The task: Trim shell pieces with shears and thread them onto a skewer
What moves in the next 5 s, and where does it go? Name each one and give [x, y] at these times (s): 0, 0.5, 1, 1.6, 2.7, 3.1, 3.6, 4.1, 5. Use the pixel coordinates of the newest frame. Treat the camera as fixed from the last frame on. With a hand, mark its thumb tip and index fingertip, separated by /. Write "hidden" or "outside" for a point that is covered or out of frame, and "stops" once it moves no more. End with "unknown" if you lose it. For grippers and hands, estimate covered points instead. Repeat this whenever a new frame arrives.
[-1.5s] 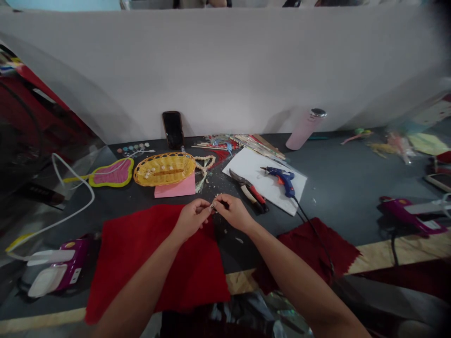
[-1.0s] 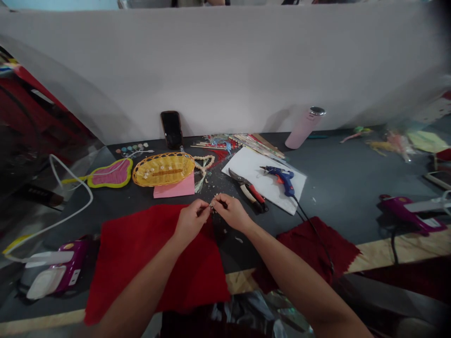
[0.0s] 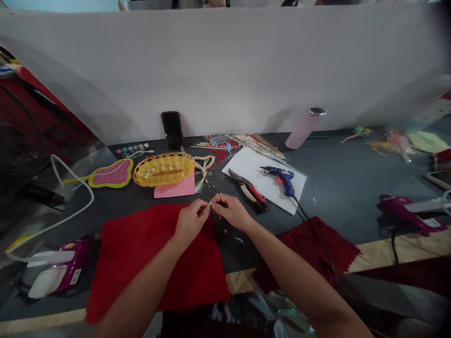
red and black handled shears: [247, 190] [247, 190] [247, 190] [247, 190] [244, 185] [250, 176] [235, 189] [215, 197] [215, 199]
short thin wooden skewer: [209, 204] [210, 204] [210, 204] [210, 204] [202, 199] [200, 196] [195, 193] [193, 190] [194, 194]
left hand: [208, 207]/[210, 208] [208, 207]/[210, 208] [208, 207]/[209, 209] [208, 207]/[209, 209] [204, 199]/[203, 206] [201, 197]/[201, 201] [194, 194]/[196, 195] [193, 194]/[194, 196] [199, 198]/[200, 202]
right hand: [212, 204]/[211, 205] [212, 204]/[211, 206] [212, 204]/[211, 206] [215, 204]/[213, 205] [244, 192]/[248, 191] [244, 181]/[245, 180] [234, 202]/[227, 195] [233, 211]/[221, 200] [232, 210]/[219, 197]

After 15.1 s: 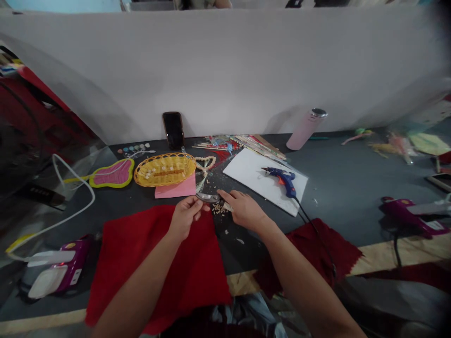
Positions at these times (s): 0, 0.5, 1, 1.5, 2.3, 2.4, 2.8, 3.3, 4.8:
red and black handled shears: [219, 200] [222, 203] [225, 205] [223, 202] [231, 194] [231, 194] [241, 190] [243, 188] [246, 189]

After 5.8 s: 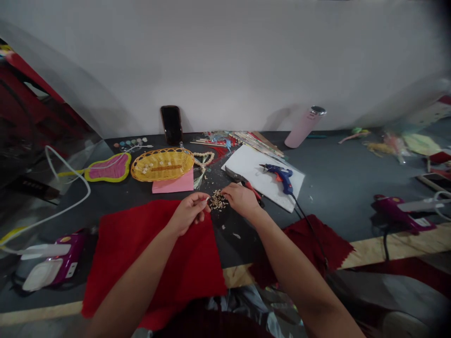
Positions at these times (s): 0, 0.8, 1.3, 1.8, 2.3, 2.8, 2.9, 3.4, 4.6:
left hand: [207, 202]/[209, 198] [207, 201]/[209, 198] [207, 202]/[208, 198] [206, 201]/[207, 197] [208, 200]/[209, 203] [209, 202]/[210, 205] stops
right hand: [226, 193]/[221, 194] [219, 200]/[215, 200] [228, 198]/[226, 201] [225, 192]/[220, 193] [216, 200]/[212, 200] [214, 201]/[208, 197] [214, 202]/[207, 197] [213, 202]/[207, 203] [215, 202]/[213, 206]

